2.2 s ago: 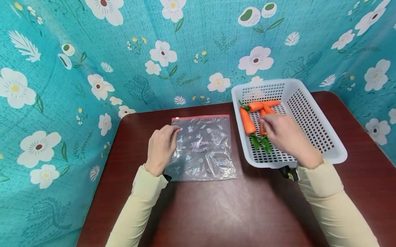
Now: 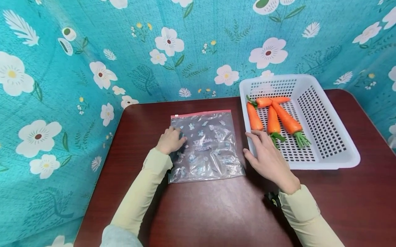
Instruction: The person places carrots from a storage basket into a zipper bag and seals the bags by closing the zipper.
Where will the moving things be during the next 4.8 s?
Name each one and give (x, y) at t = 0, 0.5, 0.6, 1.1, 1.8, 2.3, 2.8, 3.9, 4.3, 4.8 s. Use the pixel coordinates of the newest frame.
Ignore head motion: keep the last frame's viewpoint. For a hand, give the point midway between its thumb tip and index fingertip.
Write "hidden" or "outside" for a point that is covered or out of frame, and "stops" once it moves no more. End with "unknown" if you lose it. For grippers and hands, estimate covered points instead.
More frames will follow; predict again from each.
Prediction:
left hand: (186, 134) (182, 124) (182, 123) (182, 127) (176, 121) (176, 119) (174, 115) (175, 116) (174, 119) (168, 118)
right hand: (250, 142) (250, 141) (250, 141) (250, 141) (250, 140) (250, 140) (250, 141) (248, 140) (248, 141) (248, 115)

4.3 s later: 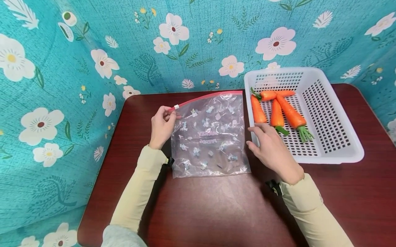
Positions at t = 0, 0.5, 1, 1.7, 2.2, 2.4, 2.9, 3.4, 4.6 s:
clear zipper bag with red seal: (210, 136) (210, 135) (211, 139) (208, 141) (207, 142) (207, 142) (208, 143) (205, 147) (208, 150)
left hand: (178, 111) (172, 110) (169, 110) (168, 109) (172, 112) (172, 112) (172, 111) (170, 108) (189, 101)
right hand: (252, 135) (254, 109) (254, 113) (248, 111) (244, 106) (243, 106) (249, 108) (238, 113) (228, 129)

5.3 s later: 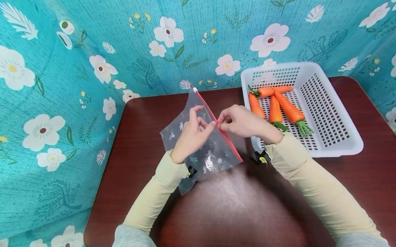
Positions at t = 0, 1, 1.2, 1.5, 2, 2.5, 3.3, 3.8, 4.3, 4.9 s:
clear zipper bag with red seal: (203, 145) (207, 143) (207, 144) (207, 147) (214, 140) (221, 140) (222, 137) (221, 132) (221, 135) (219, 132)
left hand: (212, 115) (212, 132) (212, 136) (214, 136) (216, 135) (211, 138) (207, 143) (206, 137) (203, 134) (199, 128)
right hand: (222, 127) (234, 117) (234, 119) (232, 124) (240, 119) (249, 115) (250, 108) (255, 106) (257, 114) (253, 110)

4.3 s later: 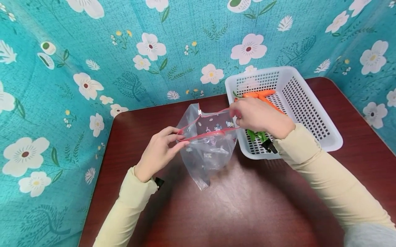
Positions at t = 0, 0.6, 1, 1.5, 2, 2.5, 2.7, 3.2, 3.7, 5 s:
clear zipper bag with red seal: (207, 142) (205, 139) (203, 139) (198, 143) stops
orange carrot with green leaves: (241, 117) (241, 117) (241, 117) (241, 117) (241, 117) (241, 117) (241, 117) (238, 114) (238, 113) (245, 93)
left hand: (190, 142) (186, 137) (189, 134) (190, 134) (192, 135) (195, 134) (195, 136) (195, 137) (195, 137) (198, 135)
right hand: (240, 118) (236, 115) (234, 115) (235, 112) (246, 102) (246, 111) (247, 115) (250, 119) (255, 117) (251, 99)

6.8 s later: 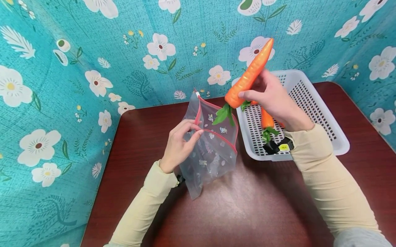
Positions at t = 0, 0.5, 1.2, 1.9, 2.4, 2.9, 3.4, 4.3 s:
clear zipper bag with red seal: (207, 144) (208, 144) (208, 145) (209, 139) (209, 138) (213, 138) stops
orange carrot with green leaves: (248, 77) (235, 88) (222, 105) (219, 130) (209, 152) (216, 148) (210, 150) (210, 152)
left hand: (206, 132) (205, 132) (206, 131) (203, 128) (198, 125) (194, 125) (197, 126) (204, 131)
right hand: (244, 85) (232, 96) (225, 112) (230, 113) (237, 111) (247, 105) (247, 115) (254, 108)

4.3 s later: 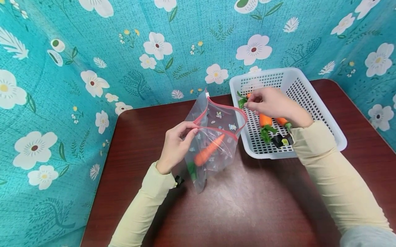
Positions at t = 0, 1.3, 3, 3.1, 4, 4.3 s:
orange carrot with green leaves: (265, 119) (265, 119) (260, 119) (259, 119) (256, 114) (256, 111)
right hand: (251, 106) (265, 116) (262, 125) unknown

